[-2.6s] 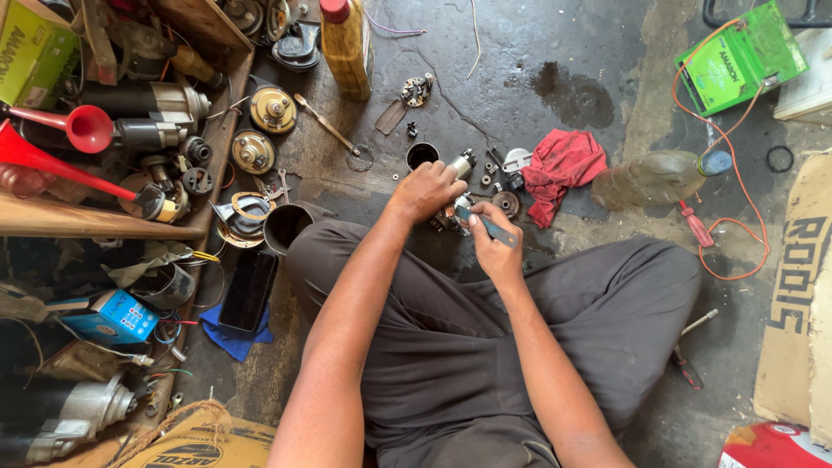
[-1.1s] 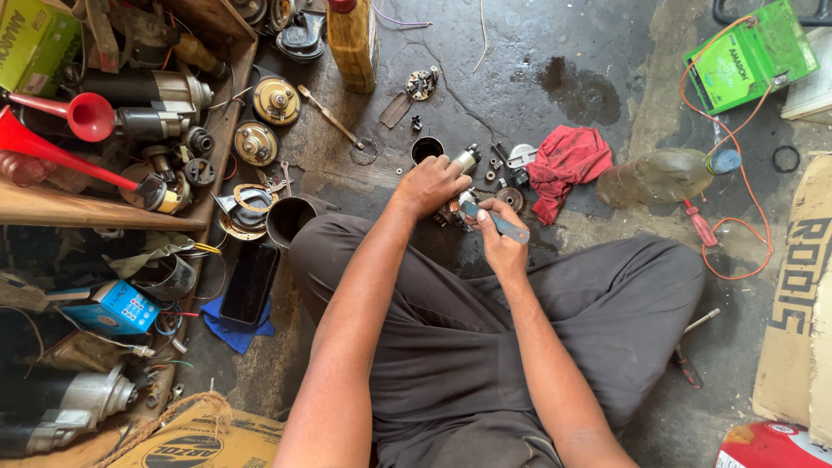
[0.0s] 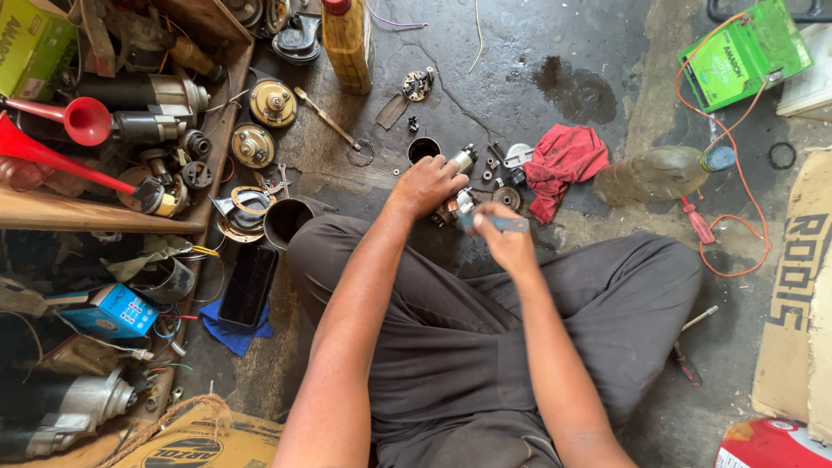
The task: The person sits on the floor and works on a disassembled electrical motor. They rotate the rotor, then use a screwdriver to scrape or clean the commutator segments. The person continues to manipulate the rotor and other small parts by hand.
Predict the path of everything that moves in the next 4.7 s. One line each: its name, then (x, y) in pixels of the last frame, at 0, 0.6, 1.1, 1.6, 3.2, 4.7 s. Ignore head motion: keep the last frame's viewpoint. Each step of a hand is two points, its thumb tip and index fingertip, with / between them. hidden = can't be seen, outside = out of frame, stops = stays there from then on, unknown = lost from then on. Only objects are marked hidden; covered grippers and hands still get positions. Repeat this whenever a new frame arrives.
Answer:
motor rotor with copper commutator: (449, 204) (576, 409) (559, 439) (487, 134) (464, 126) (464, 126)
flat blue-grey scraper blade: (498, 224) (540, 226) (546, 227) (548, 233) hidden (534, 202)
left hand: (460, 185)/(462, 179) (584, 415)/(591, 386) outside/(588, 455) (494, 152)/(481, 132) (626, 329)/(660, 300) (393, 69)/(381, 64)
right hand: (474, 217)/(472, 211) (523, 225)/(528, 220) (525, 222)/(530, 224) (539, 221)/(553, 226) (555, 207)/(572, 187) (433, 99)/(429, 66)

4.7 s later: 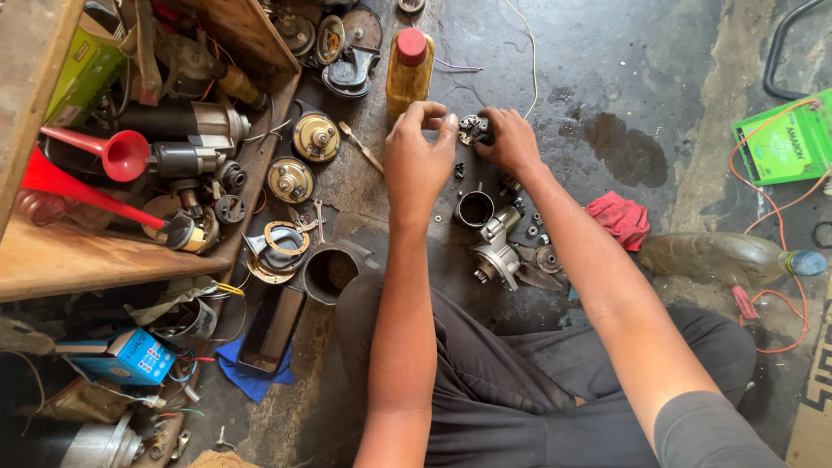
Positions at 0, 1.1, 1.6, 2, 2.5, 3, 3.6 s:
round brush holder plate: (472, 130) (620, 356) (635, 354) (616, 341) (606, 335) (602, 337) (611, 338)
left hand: (451, 119)/(438, 112) (563, 327)/(579, 315) (559, 314)/(578, 305) (569, 331)/(573, 303) (557, 319)/(558, 308) (556, 321)/(554, 312) (559, 313)/(569, 299)
right hand: (474, 141)/(475, 109) (602, 351)/(612, 337) (614, 338)/(618, 315) (592, 341)/(606, 316) (578, 340)/(600, 335) (575, 335)/(594, 319) (580, 331)/(599, 317)

